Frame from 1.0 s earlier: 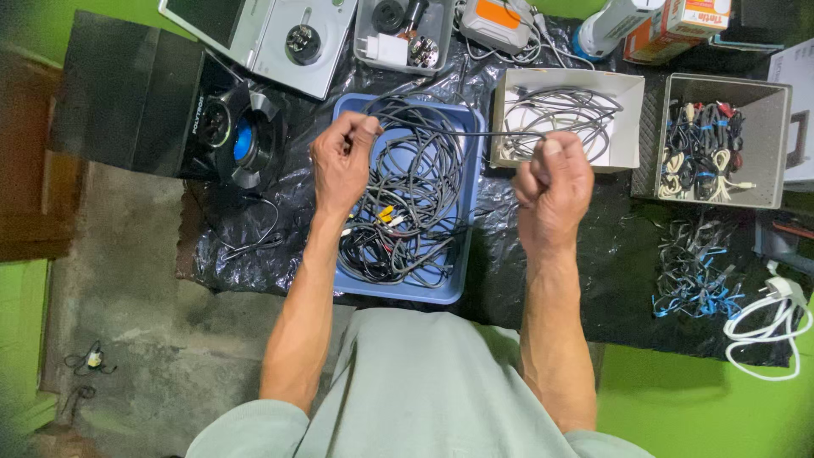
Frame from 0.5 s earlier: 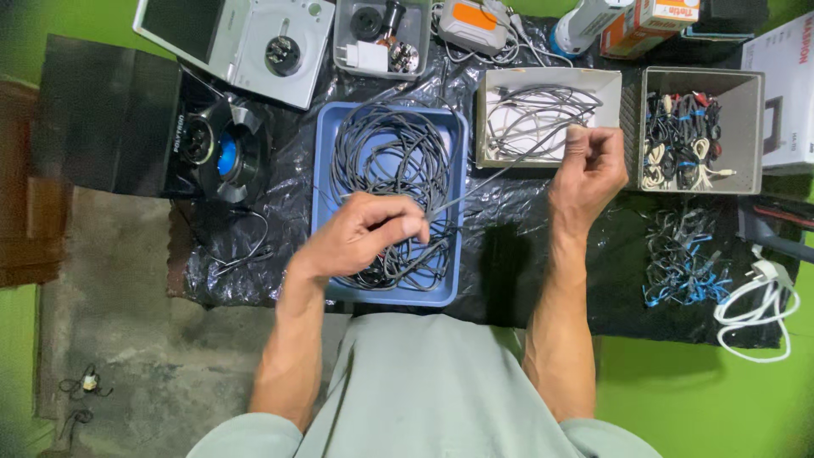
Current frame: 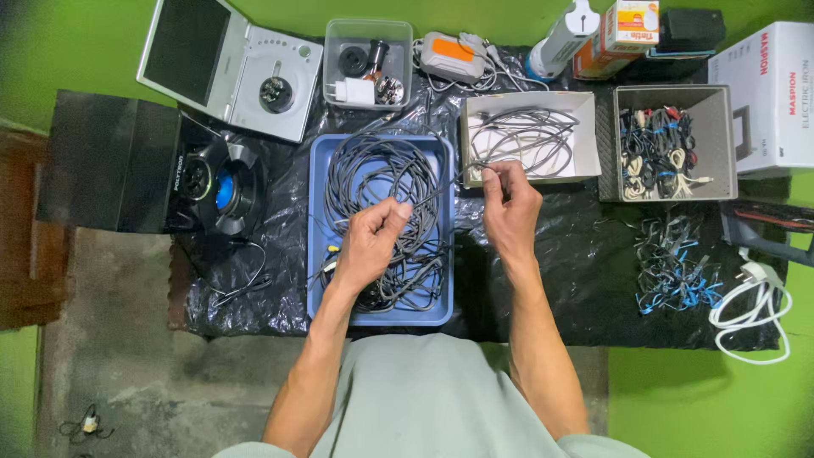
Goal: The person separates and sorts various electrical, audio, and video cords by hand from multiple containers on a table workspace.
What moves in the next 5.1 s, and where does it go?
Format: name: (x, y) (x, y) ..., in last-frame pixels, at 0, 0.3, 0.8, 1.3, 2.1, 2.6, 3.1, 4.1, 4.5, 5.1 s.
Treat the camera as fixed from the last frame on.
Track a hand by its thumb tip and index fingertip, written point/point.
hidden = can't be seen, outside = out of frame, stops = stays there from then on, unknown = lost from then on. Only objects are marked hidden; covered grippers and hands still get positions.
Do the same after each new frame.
thin black cable: (443, 187) (439, 187) (428, 168) (424, 193) (387, 206) (388, 191) (399, 192) (425, 206) (431, 204) (438, 215)
left hand: (410, 211)/(396, 233) (394, 203)/(393, 222) (364, 183)/(373, 195) (373, 175)/(383, 182) (350, 149)/(365, 168) (306, 129)/(333, 138) (313, 122)/(331, 145) (351, 168)/(374, 181) (354, 174)/(377, 183) (346, 176)/(374, 192)
right hand: (487, 168)/(492, 170) (489, 163)/(499, 183) (494, 169)/(488, 180) (483, 173)/(474, 196) (408, 223)/(415, 231) (443, 209)/(449, 232) (461, 206)/(464, 225) (464, 203)/(459, 204) (469, 198)/(469, 200) (493, 192)/(491, 187)

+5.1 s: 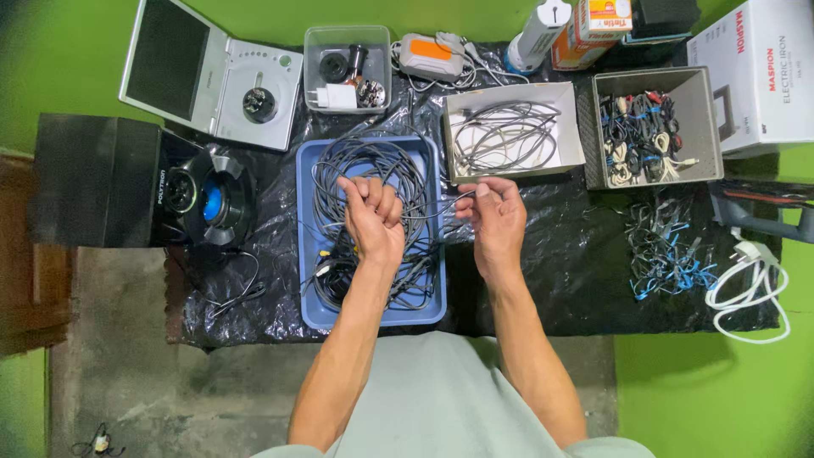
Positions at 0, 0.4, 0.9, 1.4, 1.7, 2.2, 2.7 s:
thin black cable: (430, 211) (417, 218) (436, 236) (432, 199) (422, 208) (414, 218) (396, 185)
left hand: (338, 178)/(365, 193) (344, 178)/(371, 191) (359, 183)/(381, 209) (411, 181)/(446, 178) (389, 179)/(412, 196) (357, 167)/(373, 204) (373, 164)/(392, 170)
right hand: (482, 186)/(481, 181) (449, 202)/(430, 193) (503, 188)/(480, 194) (434, 207)/(430, 207) (422, 221)/(422, 202) (420, 214)/(427, 232) (444, 202)/(442, 206)

